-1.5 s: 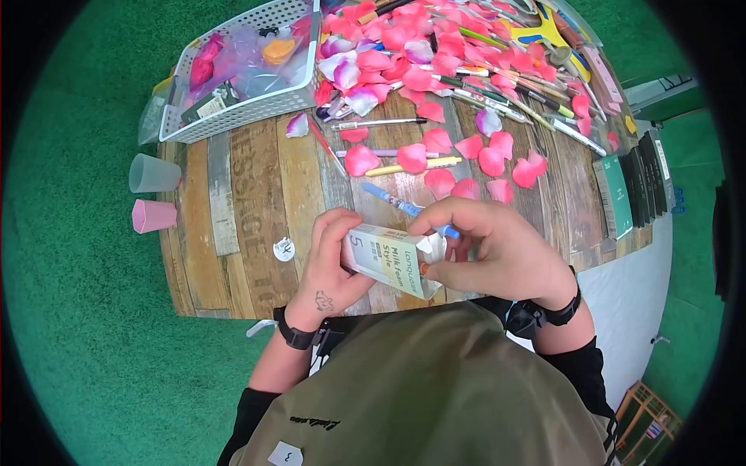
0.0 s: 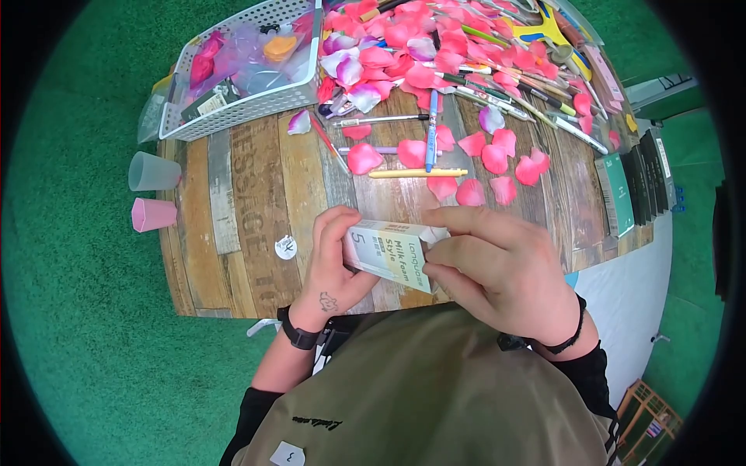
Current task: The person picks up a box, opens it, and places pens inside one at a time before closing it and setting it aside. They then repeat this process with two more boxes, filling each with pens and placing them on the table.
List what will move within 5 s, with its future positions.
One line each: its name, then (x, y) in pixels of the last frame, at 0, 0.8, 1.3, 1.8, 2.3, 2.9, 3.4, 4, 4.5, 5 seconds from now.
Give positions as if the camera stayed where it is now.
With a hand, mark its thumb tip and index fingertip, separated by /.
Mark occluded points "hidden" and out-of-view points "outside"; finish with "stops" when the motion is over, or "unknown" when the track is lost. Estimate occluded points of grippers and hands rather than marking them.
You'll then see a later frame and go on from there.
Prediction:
white Milk Foam Style pen box: (390, 254) (361, 274) (330, 272) (327, 258) (284, 227) (307, 224) (338, 236) (361, 248) (347, 250) (368, 257)
orange pen with white clip: hidden (377, 288) (374, 295) (407, 301) (546, 279) (525, 299) (447, 298) (334, 246) (360, 256) (382, 264)
left hand: (381, 263)/(357, 215) (374, 270)/(342, 218) (367, 271)/(334, 211) (354, 262)/(310, 203) (311, 215)/(265, 165) (330, 226)/(286, 175) (358, 244)/(313, 188) (362, 242)/(316, 182) (359, 249)/(332, 195) (369, 258)/(331, 214)
right hand: (443, 269)/(440, 254) (411, 330)/(409, 315) (411, 337)/(398, 324) (471, 339)/(471, 317) (657, 299)/(677, 270) (530, 311)/(598, 322) (461, 335)/(481, 343) (433, 284)/(442, 235) (499, 226)/(495, 211) (461, 181)/(457, 169)

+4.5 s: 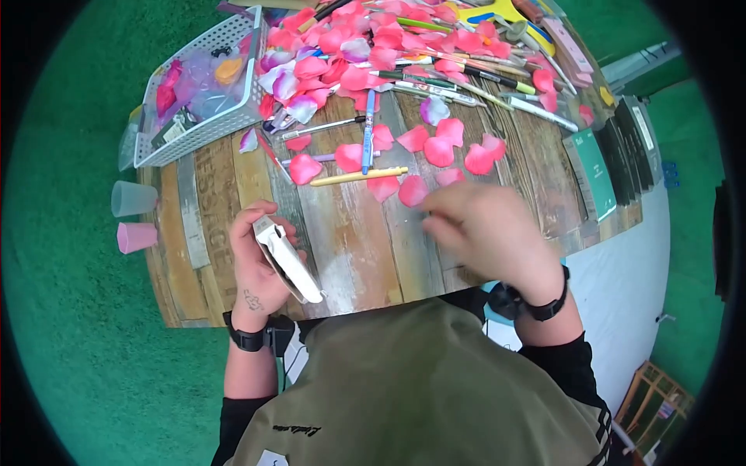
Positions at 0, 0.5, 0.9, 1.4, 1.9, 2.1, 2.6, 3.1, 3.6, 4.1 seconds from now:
white Milk Foam Style pen box: (286, 259) (304, 264) (288, 256) (305, 243) (307, 257) (326, 269) (364, 260) (375, 246) (367, 239) (366, 233)
orange pen with white clip: (293, 264) (318, 270) (300, 260) (316, 251) (337, 259) (347, 262) (370, 270) (404, 246) hidden hidden
pale yellow pen: (359, 176) (356, 176) (375, 177) (418, 230) (362, 273) (351, 275) (359, 256) (403, 228) hidden hidden
left hand: (302, 257)/(263, 209) (310, 265)/(261, 228) (303, 266)/(252, 230) (317, 257)/(269, 215) (326, 261)/(279, 218) (350, 273)/(305, 220) (370, 278)/(329, 221) (374, 279)/(338, 218) (354, 262)/(323, 219) (344, 258)/(316, 219)
right hand: (433, 223)/(427, 207) (396, 179)/(392, 167) (412, 178)/(402, 174) (477, 257)/(487, 224) (426, 302)/(419, 290) (398, 294)/(371, 257) (405, 293)/(362, 212) (426, 303)/(385, 188) (412, 253)/(393, 180) (415, 227)/(410, 203)

